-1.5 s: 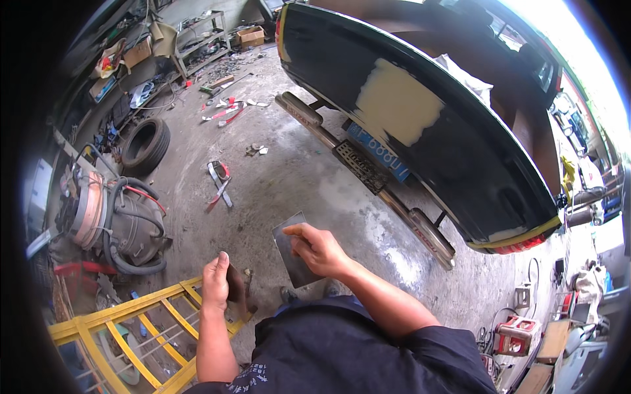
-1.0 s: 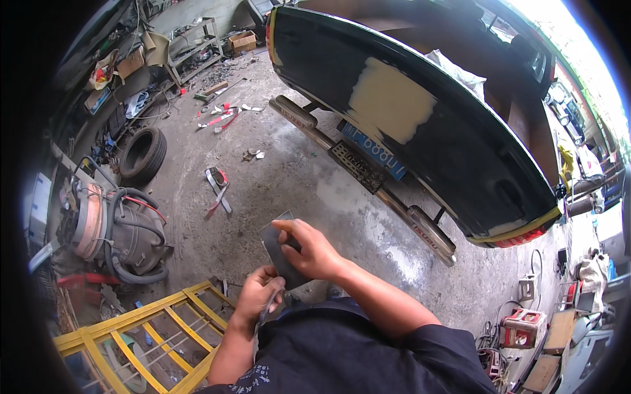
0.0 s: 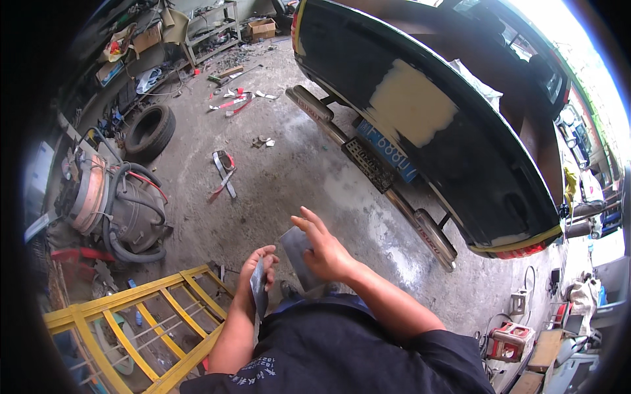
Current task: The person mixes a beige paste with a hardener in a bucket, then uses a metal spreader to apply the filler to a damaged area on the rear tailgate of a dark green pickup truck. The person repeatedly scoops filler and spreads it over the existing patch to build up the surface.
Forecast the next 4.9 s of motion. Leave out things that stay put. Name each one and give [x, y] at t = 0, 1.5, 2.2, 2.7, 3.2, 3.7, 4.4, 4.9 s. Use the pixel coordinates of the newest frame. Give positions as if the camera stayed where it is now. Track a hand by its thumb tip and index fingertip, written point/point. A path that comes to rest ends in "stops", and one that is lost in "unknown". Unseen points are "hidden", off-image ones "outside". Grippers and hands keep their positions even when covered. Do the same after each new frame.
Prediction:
rectangular metal spreader: [300, 258] [336, 205] [308, 222] [366, 257] [437, 363] [449, 370] [506, 342] [536, 328]
rectangular metal spreader: [259, 289] [341, 238] [283, 242] [315, 239] [425, 324] [471, 347] [514, 328] [530, 312]
left hand: [269, 253]/[272, 251] [339, 232]/[338, 240] [304, 228]/[297, 235] [329, 219]/[331, 227] [438, 315]/[442, 310] [481, 342]/[483, 338] [519, 322]/[518, 325] [536, 312]/[532, 306]
right hand: [312, 253]/[295, 218] [346, 205]/[352, 194] [321, 223]/[330, 204] [370, 265]/[397, 251] [438, 366]/[458, 367] [452, 371]/[466, 372] [509, 344]/[515, 345] [540, 328]/[542, 328]

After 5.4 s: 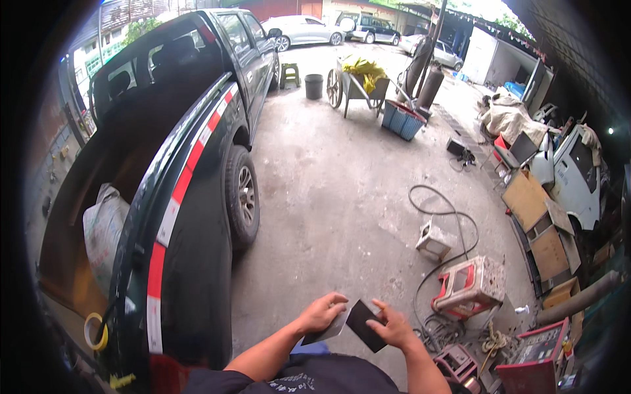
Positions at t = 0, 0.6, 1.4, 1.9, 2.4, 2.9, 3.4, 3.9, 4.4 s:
rectangular metal spreader: [367, 325] [378, 207] [351, 129] [330, 102] [332, 93] [352, 92] [319, 74] [306, 60] [301, 54]
rectangular metal spreader: [328, 327] [345, 218] [335, 141] [330, 111] [303, 96] [280, 116] [292, 84] [298, 64] [290, 60]
left hand: [342, 306]/[344, 304] [360, 203]/[359, 208] [336, 131]/[335, 134] [327, 104]/[325, 105] [296, 89]/[296, 93] [279, 114]/[279, 116] [293, 82]/[293, 84] [301, 63]/[302, 64] [294, 58]/[295, 59]
right hand: [368, 325]/[374, 302] [380, 204]/[380, 192] [357, 128]/[356, 119] [333, 105]/[335, 102] [336, 93]/[335, 92] [353, 91]/[355, 90] [322, 74]/[322, 71] [308, 61]/[306, 59] [304, 53]/[305, 52]

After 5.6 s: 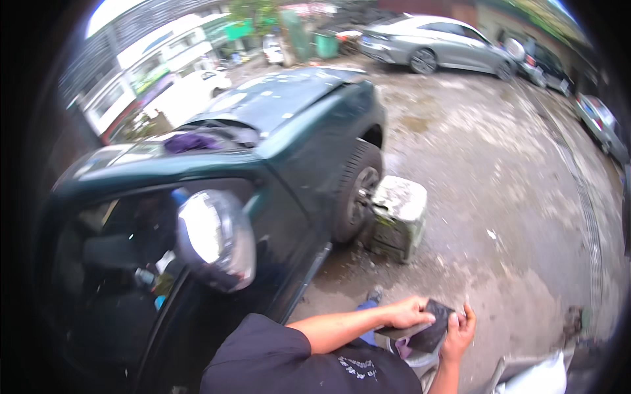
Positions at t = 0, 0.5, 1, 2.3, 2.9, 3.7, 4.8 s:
rectangular metal spreader: [434, 323] [436, 211] [471, 186] [548, 179] [560, 179] [564, 184] [564, 191]
rectangular metal spreader: [399, 332] [412, 218] [454, 199] [547, 184] [554, 186] [561, 189] [566, 198]
left hand: [432, 319]/[435, 319] [433, 204]/[432, 208] [467, 179]/[465, 183] [548, 180]/[550, 178] [560, 176]/[562, 178] [562, 181]/[565, 186] [563, 187]/[567, 194]
right hand: [452, 316]/[465, 304] [452, 247]/[460, 243] [459, 201]/[478, 186] [542, 187]/[557, 188] [549, 185]/[559, 187] [556, 188]/[565, 191] [559, 196]/[570, 196]

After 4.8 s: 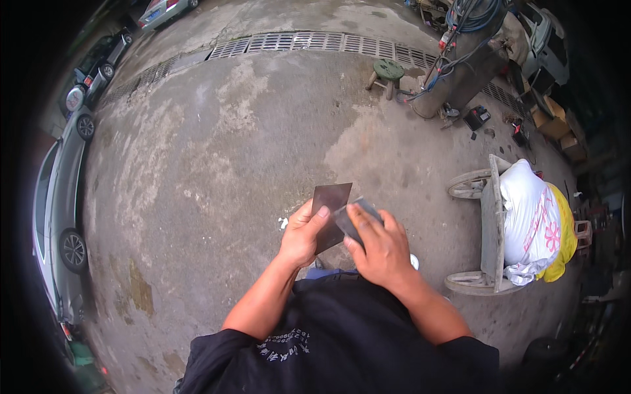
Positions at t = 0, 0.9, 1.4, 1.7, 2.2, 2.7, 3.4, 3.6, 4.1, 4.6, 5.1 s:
rectangular metal spreader: [330, 210] [327, 220] [322, 208] [326, 214] [298, 232] [316, 246] [359, 217] [368, 212] [401, 184] [425, 186] [396, 217]
rectangular metal spreader: [357, 221] [369, 246] [386, 222] [397, 182] [366, 223] [354, 251] [401, 194] [404, 190] [427, 162] [455, 176] [417, 219]
left hand: [323, 210]/[333, 196] [322, 207]/[329, 198] [319, 200]/[320, 189] [324, 210]/[323, 202] [295, 191]/[300, 216] [342, 214]/[341, 219] [380, 185]/[376, 200] [400, 182]/[398, 196] [418, 165]/[408, 165] [449, 173]/[438, 173] [417, 212]/[412, 218]
right hand: [351, 240]/[354, 205] [373, 239]/[375, 206] [388, 214]/[397, 190] [400, 179]/[412, 161] [374, 218]/[385, 191] [356, 243]/[362, 215] [409, 188]/[419, 172] [415, 184]/[426, 170] [421, 175]/[432, 172] [424, 212]/[438, 216] [395, 230]/[408, 242]

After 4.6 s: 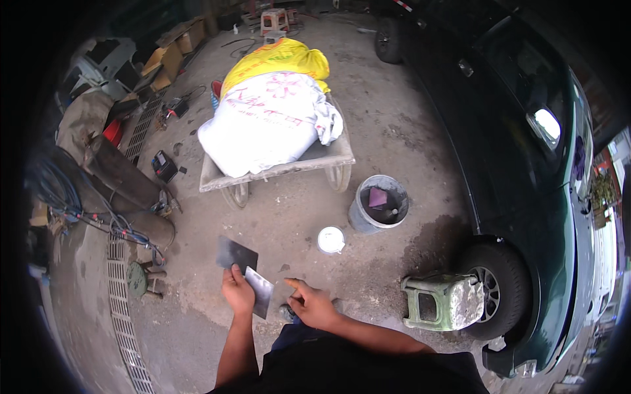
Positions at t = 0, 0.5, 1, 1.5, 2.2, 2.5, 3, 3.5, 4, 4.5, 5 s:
rectangular metal spreader: [259, 292] [292, 292] [291, 301] [294, 270] [293, 256] [294, 257] [292, 256] [284, 256] [275, 258] [282, 252] [285, 247]
rectangular metal spreader: [237, 254] [288, 266] [290, 276] [296, 249] [296, 233] [297, 234] [294, 232] [283, 232] [270, 234] [289, 232] [320, 241]
small white hardener tube: [333, 240] [333, 240] [333, 240] [336, 241] [349, 258] [333, 275] stops
round white can lid: [331, 239] [331, 239] [331, 239] [331, 239] [331, 239] [331, 239] [331, 240] [333, 238] [300, 248] [299, 262] [299, 262]
left hand: [236, 266]/[240, 276] [281, 269]/[288, 272] [286, 279]/[285, 285] [292, 252]/[291, 258] [292, 237]/[292, 240] [294, 239]/[290, 244] [291, 238]/[287, 243] [281, 238]/[278, 244] [269, 239]/[268, 246] [285, 239]/[285, 242] [290, 235]/[291, 239]
right hand: [290, 300]/[289, 280] [311, 306]/[318, 286] [306, 294]/[317, 281] [340, 253]/[345, 241] [348, 264]/[358, 256] [336, 275]/[346, 268] [346, 245]/[349, 239] [345, 242]/[352, 233] [304, 258]/[297, 250] [306, 243]/[306, 235] [324, 246]/[328, 236]

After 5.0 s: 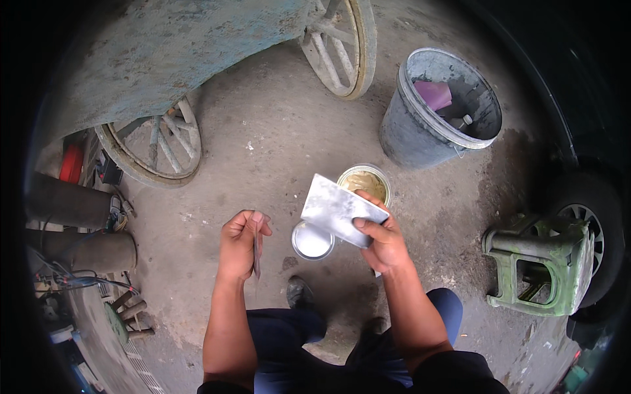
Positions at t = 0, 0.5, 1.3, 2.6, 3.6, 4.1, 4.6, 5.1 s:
rectangular metal spreader: [257, 248] [288, 263] [329, 269] [310, 243] [349, 258] [363, 255] [359, 234] [355, 238]
rectangular metal spreader: [342, 211] [366, 192] [360, 187] [404, 199] [400, 249] [408, 224] [455, 230] [403, 241]
left hand: [262, 215]/[267, 224] [289, 221]/[287, 228] [333, 246]/[344, 220] [323, 223]/[320, 217] [345, 256]/[358, 227] [351, 256]/[364, 225] [337, 247]/[341, 207] [340, 247]/[338, 205]
right hand: [357, 221]/[359, 193] [372, 197]/[373, 184] [358, 194]/[362, 186] [416, 214]/[407, 195] [417, 271]/[414, 266] [430, 247]/[418, 238] [447, 231]/[463, 206] [414, 240]/[421, 195]

